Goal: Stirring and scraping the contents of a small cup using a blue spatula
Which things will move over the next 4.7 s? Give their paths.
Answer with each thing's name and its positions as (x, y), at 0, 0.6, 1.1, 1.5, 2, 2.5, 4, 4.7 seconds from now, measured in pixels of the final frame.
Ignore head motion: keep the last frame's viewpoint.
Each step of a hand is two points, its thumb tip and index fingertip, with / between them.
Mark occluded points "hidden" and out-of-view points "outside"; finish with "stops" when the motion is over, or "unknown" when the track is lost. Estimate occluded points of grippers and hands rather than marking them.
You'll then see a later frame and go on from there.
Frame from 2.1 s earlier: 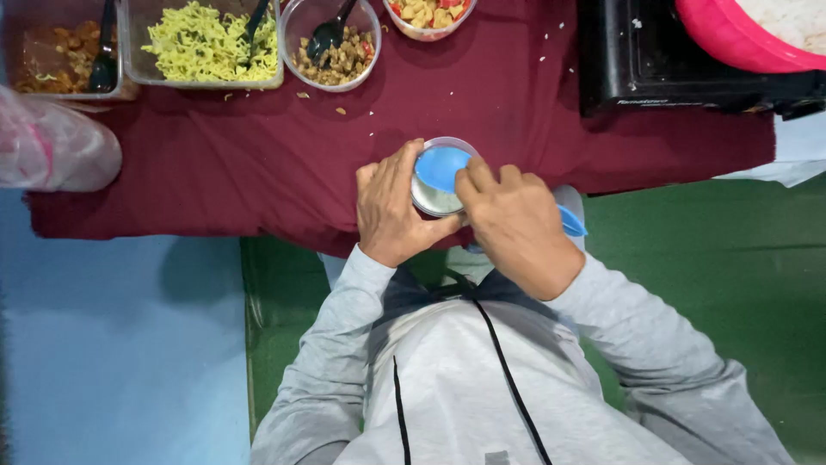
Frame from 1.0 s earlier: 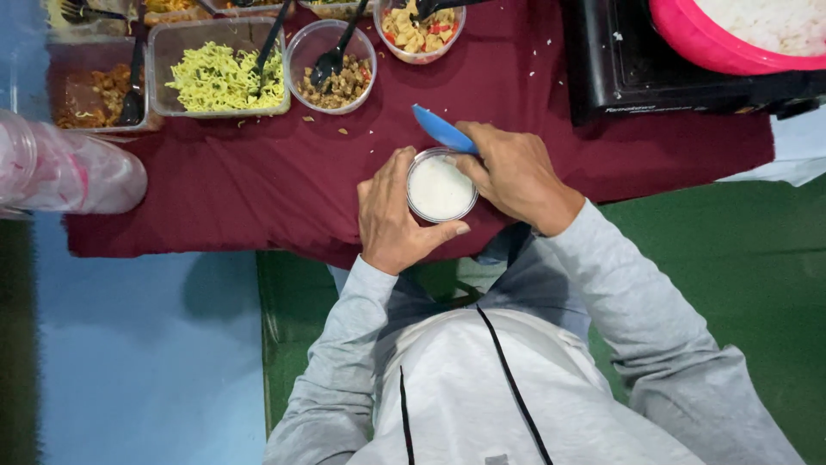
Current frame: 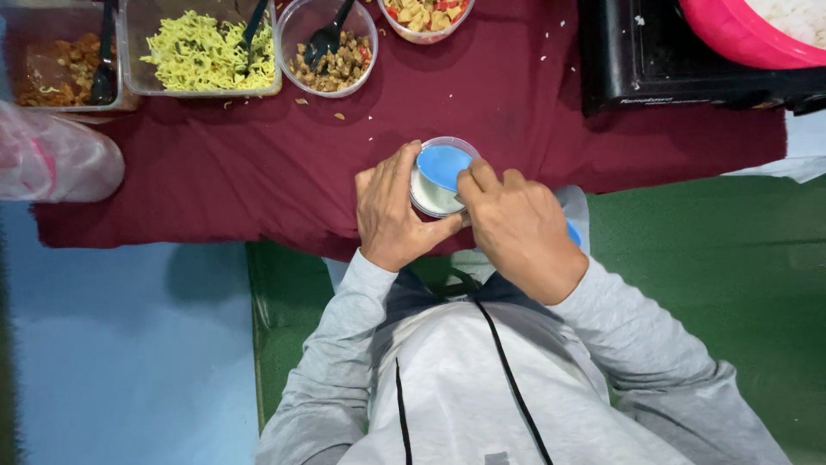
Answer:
blue plastic rice spatula: (449, 169) (446, 171) (492, 142) (457, 117) (462, 168) (451, 164) (445, 168) (485, 140)
left hand: (475, 212)/(420, 145) (469, 209)/(418, 148) (476, 220)/(415, 142) (479, 223)/(416, 143) (474, 216)/(415, 144) (475, 208)/(416, 144) (467, 202)/(412, 149) (478, 232)/(414, 149)
right hand: (482, 205)/(469, 191) (481, 209)/(468, 185) (481, 159)/(487, 138) (458, 144)/(459, 120) (480, 202)/(476, 179) (473, 204)/(471, 181) (482, 199)/(465, 179) (485, 170)/(487, 152)

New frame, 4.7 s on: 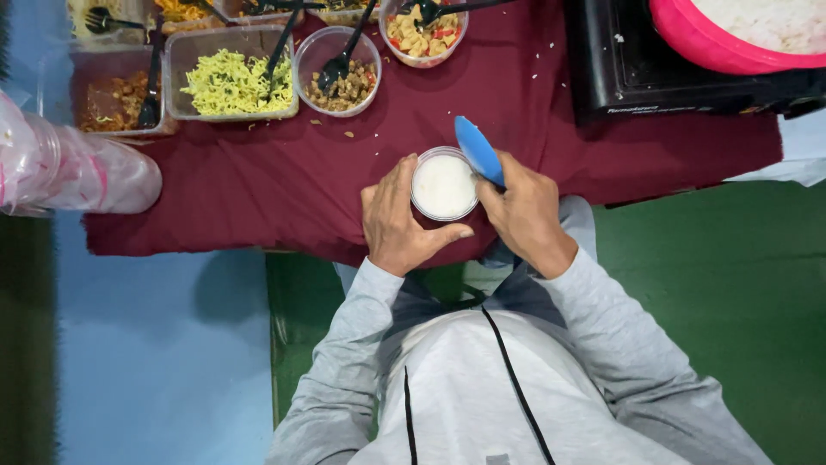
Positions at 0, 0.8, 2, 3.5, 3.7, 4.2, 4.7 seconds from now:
blue plastic rice spatula: (480, 152) (449, 180) (446, 179) (469, 143) (451, 137) (449, 184) (442, 176)
left hand: (474, 235)/(412, 160) (468, 218)/(412, 160) (466, 218)/(410, 161) (472, 228)/(409, 160) (472, 225)/(411, 160) (468, 217)/(411, 159) (467, 214)/(410, 159)
right hand: (481, 179)/(483, 163) (471, 206)/(462, 193) (484, 205)/(468, 198) (475, 172)/(474, 149) (463, 162)/(458, 135) (470, 210)/(466, 199) (472, 209)/(464, 194)

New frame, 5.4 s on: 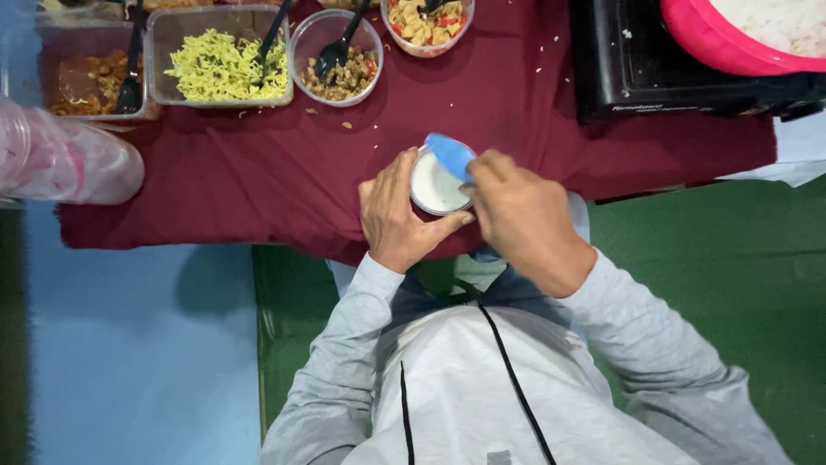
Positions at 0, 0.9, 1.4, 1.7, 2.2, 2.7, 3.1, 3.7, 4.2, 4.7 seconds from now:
blue plastic rice spatula: (454, 159) (462, 116) (450, 170) (444, 167) (442, 171) (490, 142) (476, 128) (458, 158) (451, 166) (444, 167)
left hand: (475, 214)/(416, 152) (475, 218)/(412, 151) (472, 212)/(414, 148) (467, 206)/(411, 147) (462, 199)/(412, 149) (473, 216)/(411, 151) (474, 219)/(410, 151) (473, 213)/(412, 148) (472, 206)/(412, 149) (469, 201)/(412, 150)
right hand: (472, 194)/(470, 169) (471, 144)/(473, 114) (477, 193)/(471, 189) (476, 196)/(464, 188) (477, 197)/(464, 190) (484, 174)/(488, 155) (479, 160)/(481, 148) (477, 189)/(474, 168) (479, 204)/(471, 176) (485, 197)/(470, 186)

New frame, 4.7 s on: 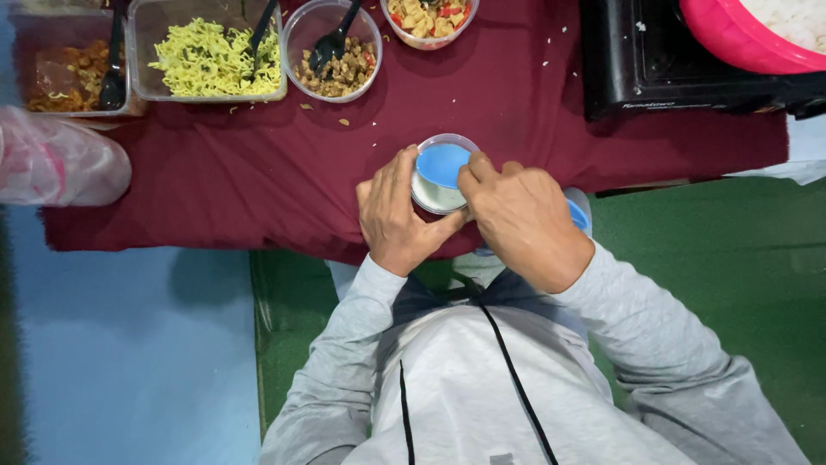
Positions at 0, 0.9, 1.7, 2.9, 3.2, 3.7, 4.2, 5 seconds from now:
blue plastic rice spatula: (448, 167) (490, 149) (465, 156) (444, 166) (445, 167) (481, 155) (472, 116) (448, 161)
left hand: (473, 203)/(415, 149) (481, 220)/(416, 151) (477, 215)/(411, 151) (471, 201)/(409, 149) (472, 201)/(410, 150) (478, 216)/(409, 150) (480, 216)/(409, 149) (472, 201)/(410, 146)
right hand: (490, 198)/(474, 186) (480, 182)/(489, 165) (482, 177)/(486, 167) (475, 191)/(461, 174) (479, 196)/(464, 175) (476, 184)/(484, 163) (479, 144)/(485, 116) (478, 195)/(467, 174)

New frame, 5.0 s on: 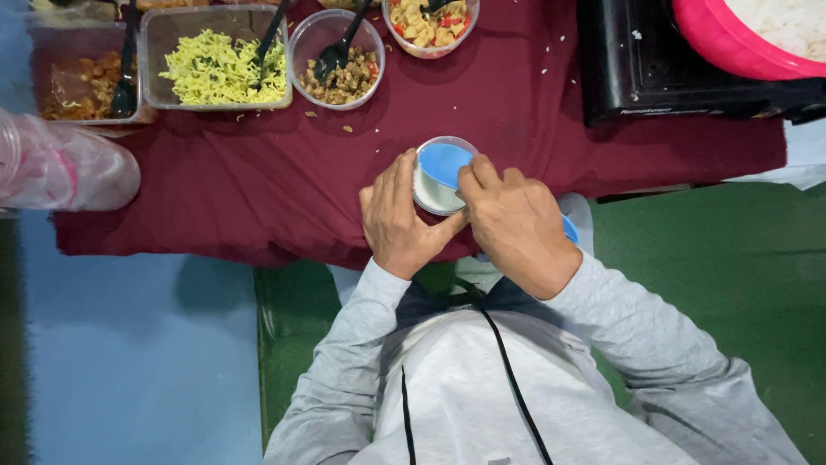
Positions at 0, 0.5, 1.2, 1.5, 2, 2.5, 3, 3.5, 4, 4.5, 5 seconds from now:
blue plastic rice spatula: (449, 165) (446, 168) (449, 170) (447, 172) (487, 152) (460, 128) (454, 170) (444, 167) (446, 169) (444, 171) (479, 159)
right hand: (479, 199)/(468, 178) (481, 197)/(468, 183) (481, 202)/(467, 175) (476, 198)/(462, 175) (482, 181)/(492, 156) (469, 154)/(468, 122) (479, 202)/(475, 185) (481, 203)/(466, 182) (483, 204)/(469, 181) (478, 199)/(464, 181) (474, 183)/(479, 155)

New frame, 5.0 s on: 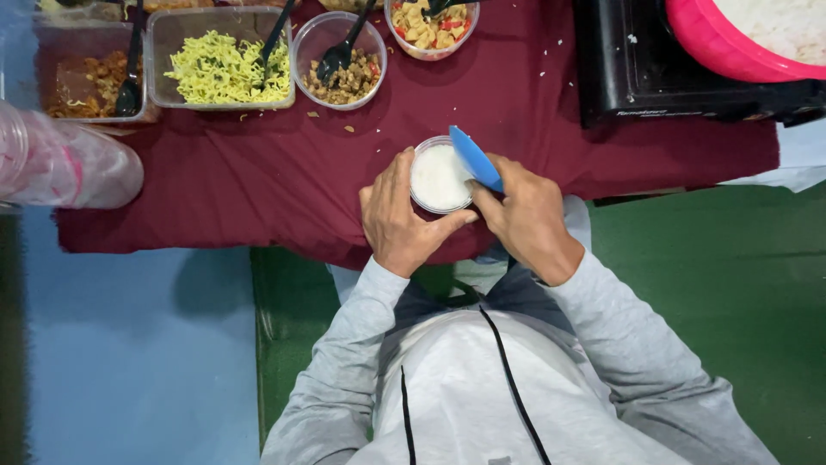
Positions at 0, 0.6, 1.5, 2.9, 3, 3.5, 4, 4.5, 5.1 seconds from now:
blue plastic rice spatula: (478, 160) (471, 149) (443, 168) (466, 142) (458, 161) (445, 167) (444, 168) (461, 166) (463, 175)
left hand: (478, 215)/(410, 153) (478, 214)/(410, 154) (464, 196)/(410, 151) (478, 211)/(410, 152) (474, 207)/(410, 152) (470, 199)/(409, 152) (467, 201)/(409, 153) (470, 211)/(410, 152) (466, 215)/(412, 154)
right hand: (473, 184)/(478, 157) (478, 177)/(475, 154) (471, 204)/(464, 183) (476, 172)/(477, 149) (470, 193)/(471, 175) (471, 199)/(464, 182) (476, 197)/(464, 190) (483, 194)/(473, 178) (488, 189)/(479, 183)

